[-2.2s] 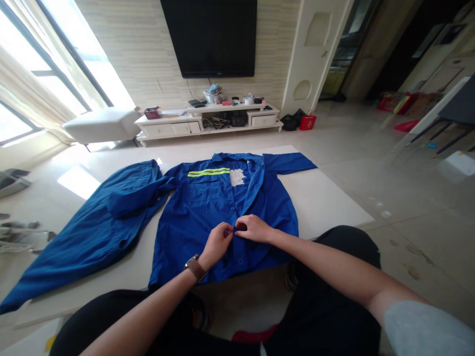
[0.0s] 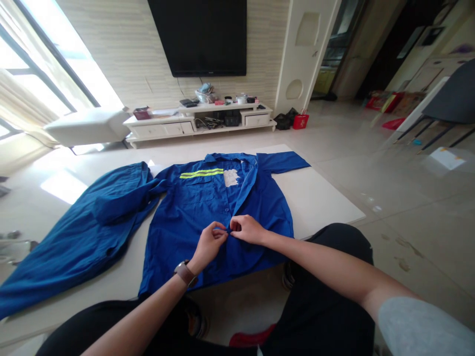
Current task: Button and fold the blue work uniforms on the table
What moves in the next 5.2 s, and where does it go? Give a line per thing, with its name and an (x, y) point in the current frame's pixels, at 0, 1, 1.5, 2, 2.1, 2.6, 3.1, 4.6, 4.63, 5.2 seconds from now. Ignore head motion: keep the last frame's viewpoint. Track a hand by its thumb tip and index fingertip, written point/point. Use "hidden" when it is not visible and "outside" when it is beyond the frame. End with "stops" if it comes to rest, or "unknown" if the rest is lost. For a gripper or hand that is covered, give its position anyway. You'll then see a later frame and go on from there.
blue work jacket with yellow reflective stripes: (220, 209) (220, 209) (218, 211) (212, 213) (211, 212) (208, 212) (214, 210) (218, 211) stops

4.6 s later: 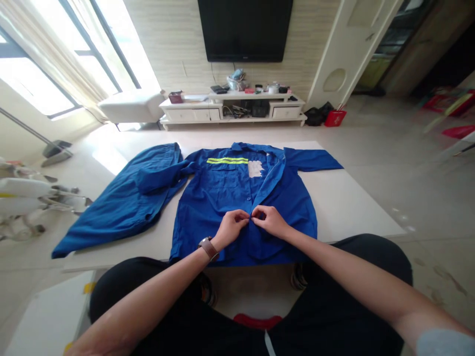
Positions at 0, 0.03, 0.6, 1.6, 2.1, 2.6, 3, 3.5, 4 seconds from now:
left hand: (249, 221)/(250, 219) (249, 221)/(250, 219) (252, 218)/(250, 220) (253, 219)/(249, 220) (255, 222)/(249, 228) (253, 218)/(250, 223) (252, 218)/(249, 223) (254, 219)/(249, 226) (257, 227)/(251, 231)

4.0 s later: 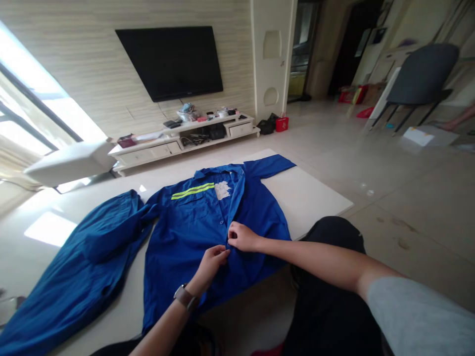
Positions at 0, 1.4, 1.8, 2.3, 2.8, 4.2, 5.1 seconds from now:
blue work jacket with yellow reflective stripes: (216, 223) (222, 231) stops

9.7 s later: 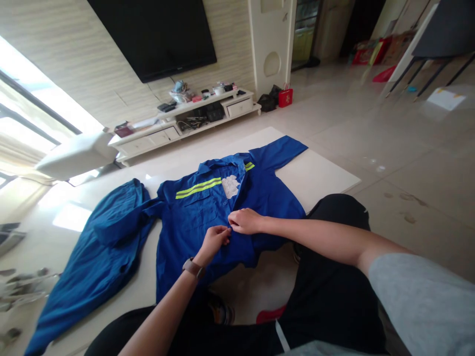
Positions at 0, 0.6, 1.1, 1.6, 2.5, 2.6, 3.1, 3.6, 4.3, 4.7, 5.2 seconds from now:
left hand: (233, 229)/(231, 234) (232, 230)/(231, 234) (231, 227)/(229, 232) (230, 229)/(229, 226) (234, 233)/(234, 227) (229, 222)/(231, 220) (230, 215)/(230, 215) stops
right hand: (233, 226)/(233, 226) (232, 227)/(233, 227) (230, 222)/(231, 224) (234, 221)/(236, 222) (239, 202)/(240, 202) (237, 203)/(238, 203) (234, 205)/(235, 207) (233, 212)/(232, 213) stops

